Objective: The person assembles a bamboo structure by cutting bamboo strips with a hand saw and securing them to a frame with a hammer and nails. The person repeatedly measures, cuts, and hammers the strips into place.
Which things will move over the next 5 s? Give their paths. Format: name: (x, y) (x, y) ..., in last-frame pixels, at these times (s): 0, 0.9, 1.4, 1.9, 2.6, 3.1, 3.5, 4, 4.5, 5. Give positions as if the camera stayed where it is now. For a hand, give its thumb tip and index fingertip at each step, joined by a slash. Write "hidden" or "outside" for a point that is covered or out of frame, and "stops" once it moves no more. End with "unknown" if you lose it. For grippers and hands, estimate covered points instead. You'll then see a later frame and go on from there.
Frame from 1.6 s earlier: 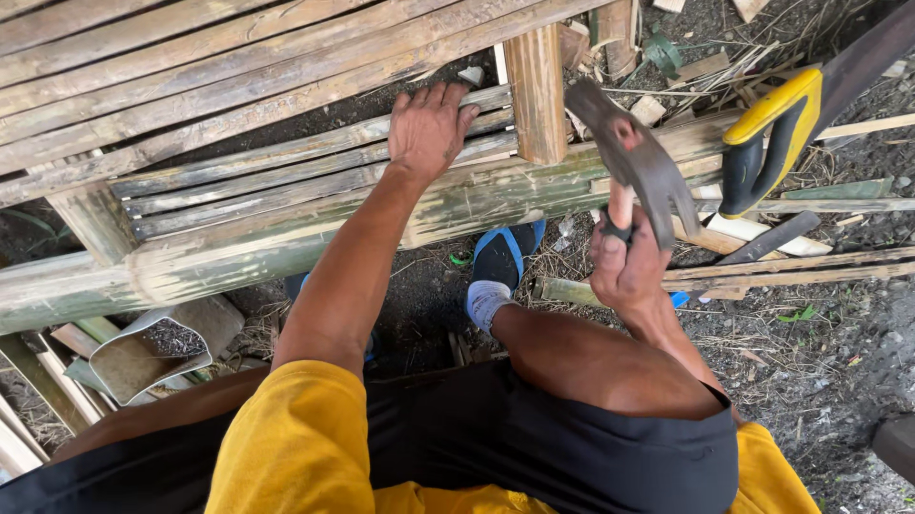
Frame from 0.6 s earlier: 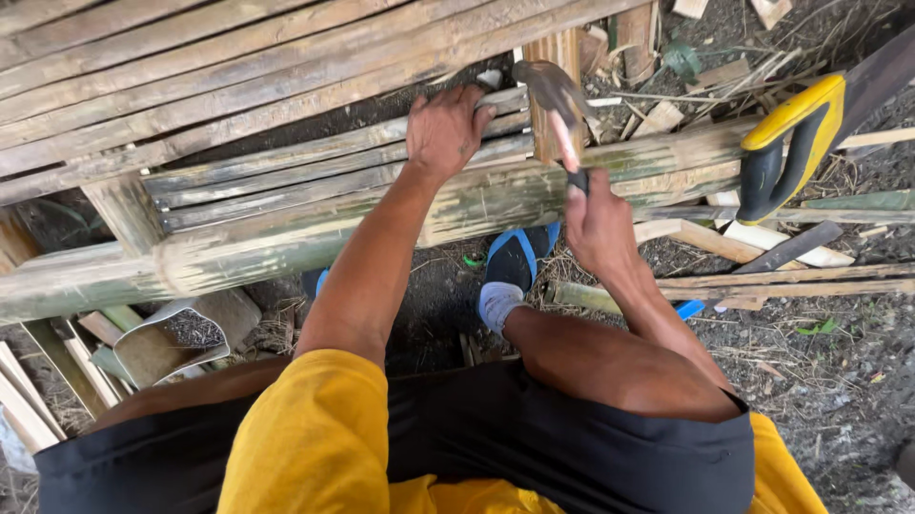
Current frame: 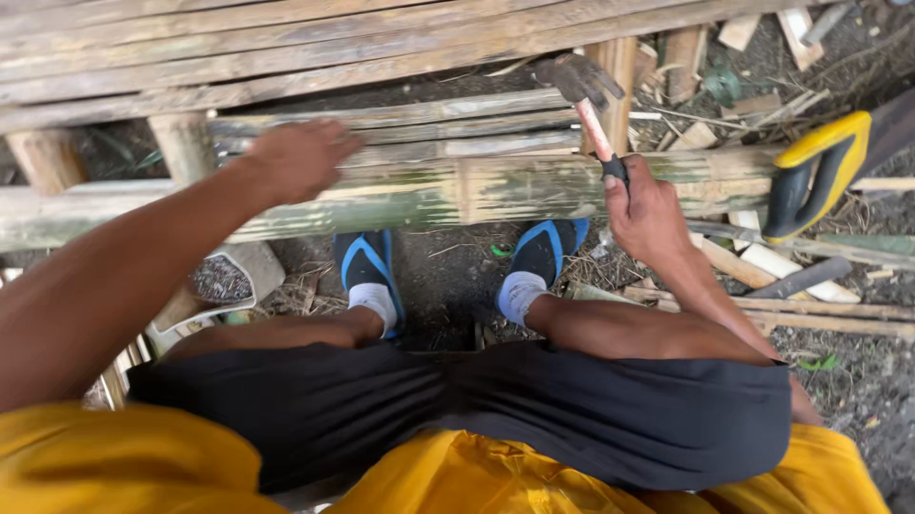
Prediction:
claw hammer: (596, 131) (236, 146) (281, 171) (285, 172) (256, 162) (256, 146) (283, 166) (239, 146) (304, 169) (329, 180)
left hand: (340, 179)/(363, 137) (225, 286)/(238, 309) (213, 294)/(210, 299) (152, 180)/(143, 179) (176, 158)/(162, 143) (258, 167)/(238, 138) (285, 150)/(279, 135) (281, 159)/(272, 138) (270, 152)/(263, 133) (157, 31)/(162, 16)
right hand: (610, 179)/(620, 177) (256, 166)/(282, 168) (300, 194)/(319, 188) (298, 195)/(318, 193) (275, 178)/(287, 176) (270, 172)/(281, 165) (272, 182)/(276, 168) (270, 171)/(273, 156) (318, 178)/(320, 162) (369, 193)/(355, 164)

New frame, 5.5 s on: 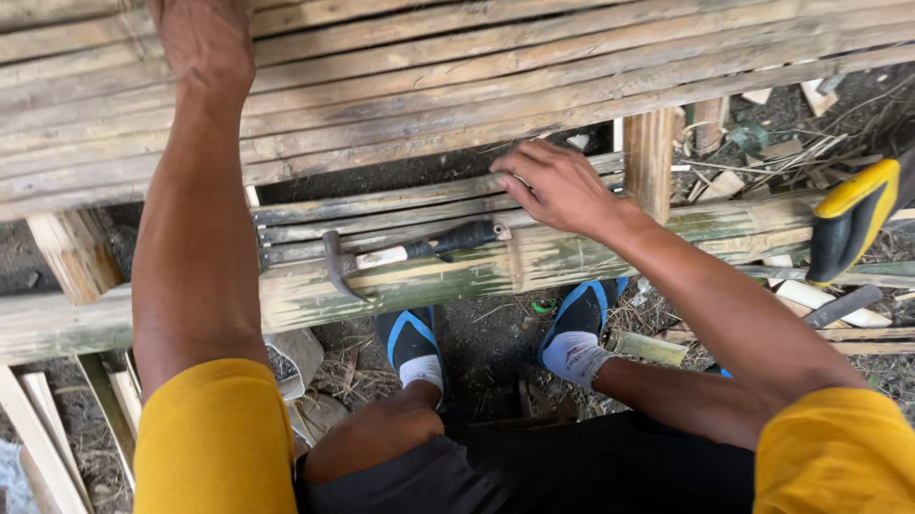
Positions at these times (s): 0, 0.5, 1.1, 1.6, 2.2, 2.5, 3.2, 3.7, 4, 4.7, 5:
yellow-handled hand saw: (875, 207) (875, 207) (875, 207) (875, 207) (875, 207) (875, 207) (875, 207) (850, 202) (891, 282) (736, 341) (726, 340)
narrow bamboo strip: hidden (454, 153) (434, 191) (426, 187) (507, 161) (515, 165) (538, 157) (529, 158) (530, 158) (616, 230) (609, 234)
left hand: outside/(221, 15) (405, 162)/(387, 128) (289, 104)/(246, 52) (278, 238)/(254, 202) (454, 183)/(443, 154) (461, 185)/(455, 157) (613, 167)/(609, 136) (611, 159)/(597, 138) (608, 161)/(594, 142) (718, 245)/(684, 246) (714, 246)/(691, 227)
right hand: (502, 182)/(497, 168) (555, 118)/(515, 123) (629, 96)/(590, 82) (794, 115)/(752, 95) (711, 143)/(703, 144) (694, 145)/(695, 146) (682, 132)/(672, 145) (773, 240)/(813, 235) (823, 311)/(861, 303) (703, 404)/(708, 405) (687, 400)/(696, 400)

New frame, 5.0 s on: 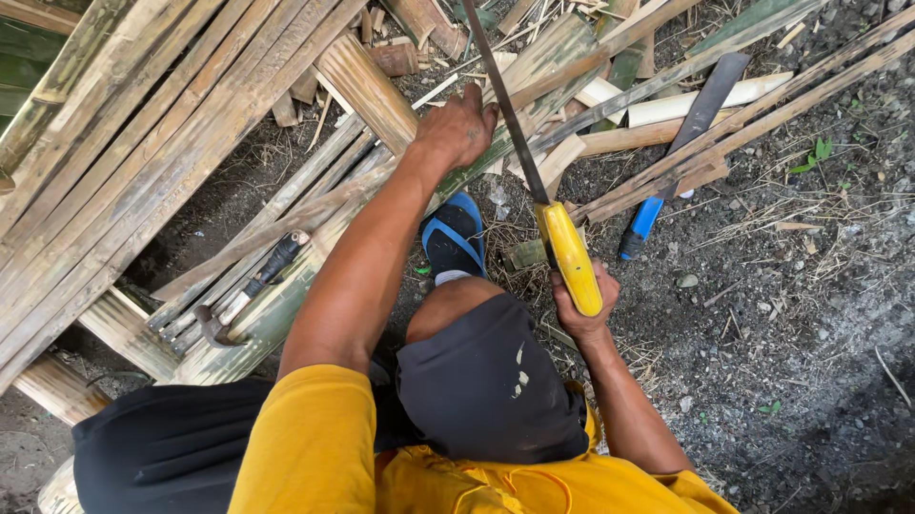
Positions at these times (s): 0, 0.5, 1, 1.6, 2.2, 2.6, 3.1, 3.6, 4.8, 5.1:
yellow-handled hand saw: (540, 197) (535, 209) (517, 157) (559, 260) (538, 221) (552, 257) (535, 230) (554, 270) outside (338, 155)
narrow bamboo strip: (389, 170) (387, 178) (379, 188) (380, 178) (375, 182) (380, 183) (375, 178) (374, 187) (227, 215) (228, 221)
left hand: (491, 110)/(475, 103) (483, 117)/(459, 111) (485, 130)/(461, 112) (484, 130)/(461, 118) (477, 133)/(464, 121) (479, 136)/(470, 123) (478, 133)/(468, 119) (470, 133)/(462, 113) (337, 122)/(324, 85) (317, 140)/(288, 105)
right hand: (556, 273)/(566, 267) (550, 295)/(559, 290) (528, 234)/(532, 225) (577, 332)/(577, 317) (555, 296)/(560, 285) (580, 336)/(580, 321) (558, 312)/(559, 297) (576, 348)/(580, 336) (560, 51)/(590, 7) (409, 85)/(396, 57)

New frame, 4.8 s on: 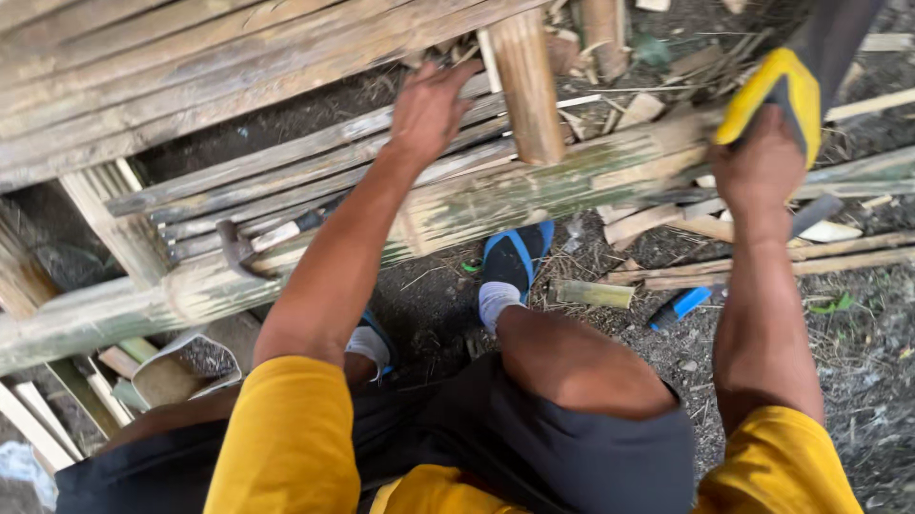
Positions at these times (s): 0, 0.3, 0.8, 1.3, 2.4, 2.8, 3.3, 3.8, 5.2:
claw hammer: (290, 230) (290, 230) (290, 230) (290, 230) (290, 230) (300, 234) (564, 124) (557, 147) (562, 161)
yellow-handled hand saw: (801, 74) (831, 71) stops
narrow bamboo strip: (300, 147) (303, 153) (326, 144) stops
left hand: (466, 103)/(477, 61) (438, 113)/(430, 63) (232, 157)/(218, 161) (232, 153)/(219, 157) (220, 336)/(222, 351) (181, 348)/(177, 345) (466, 82)/(466, 71) (491, 82)/(487, 72) (456, 79)/(447, 82)
right hand: (713, 143)/(768, 119) (576, 110)/(584, 79) (502, 104)/(496, 81) (498, 100)/(494, 78) (394, 170)/(394, 151) (361, 229)/(363, 203) (583, 191)/(597, 160) (571, 181)/(585, 156) (559, 179)/(564, 150)

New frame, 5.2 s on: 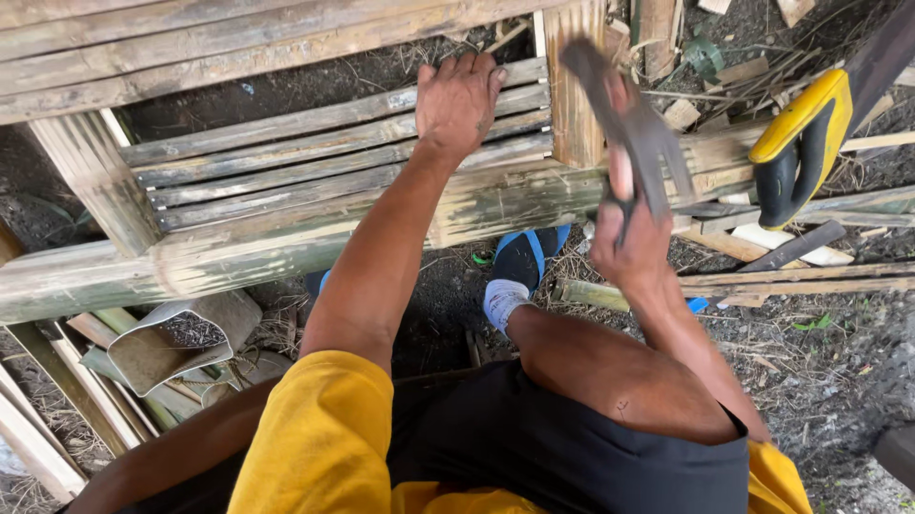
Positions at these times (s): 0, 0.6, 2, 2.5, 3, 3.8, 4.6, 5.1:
claw hammer: (622, 171) (562, 125) (148, 215) (143, 215) (125, 235) (146, 233) (113, 232) (143, 262)
left hand: (500, 71)/(485, 71) (191, 323)/(178, 332) unknown
right hand: (606, 187)/(615, 159) (576, 165)/(590, 157) (236, 226)/(256, 210) (234, 225)/(252, 216) (224, 233)/(225, 219) (236, 228)/(238, 217) (215, 227)/(225, 208) (205, 235)/(199, 213)

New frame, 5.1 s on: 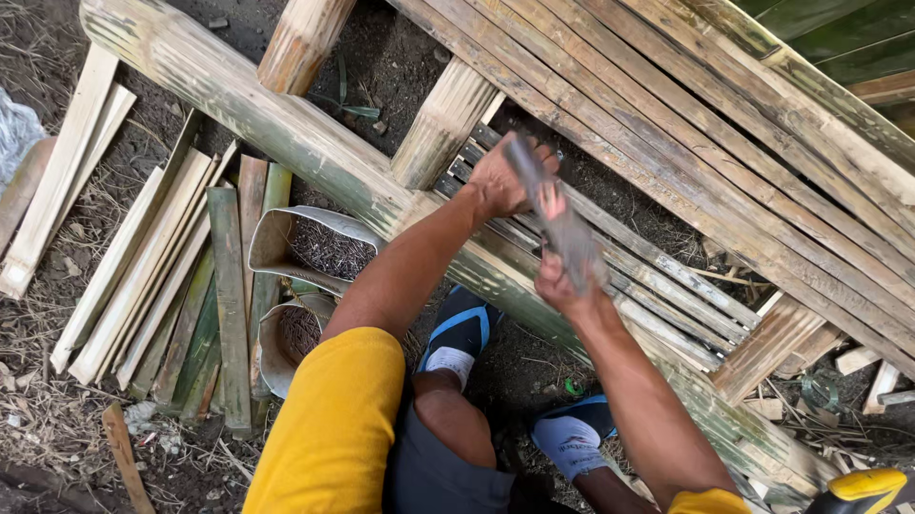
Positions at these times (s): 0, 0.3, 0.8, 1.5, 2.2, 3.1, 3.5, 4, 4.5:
claw hammer: (555, 228) (554, 189) (584, 273) (617, 291) stops
narrow bamboo strip: hidden hidden hidden (676, 171) (618, 256) (677, 266) (680, 272) (770, 329) (767, 325)
left hand: (547, 188)/(547, 166) (542, 188)/(542, 179) (652, 11)/(653, 6) (682, 205)/(719, 196) (710, 226)/(760, 188) (657, 263)/(649, 233) (657, 260)/(665, 233) (756, 339)/(786, 314) (777, 348)/(772, 319)
right hand: (545, 225)/(549, 207) (558, 226)/(569, 212) (588, 300)/(600, 278) (778, 277)/(755, 254) (796, 365)/(767, 348) (829, 392)/(817, 383) (816, 385)/(812, 389) (814, 363)/(809, 372) (819, 364)/(809, 366)

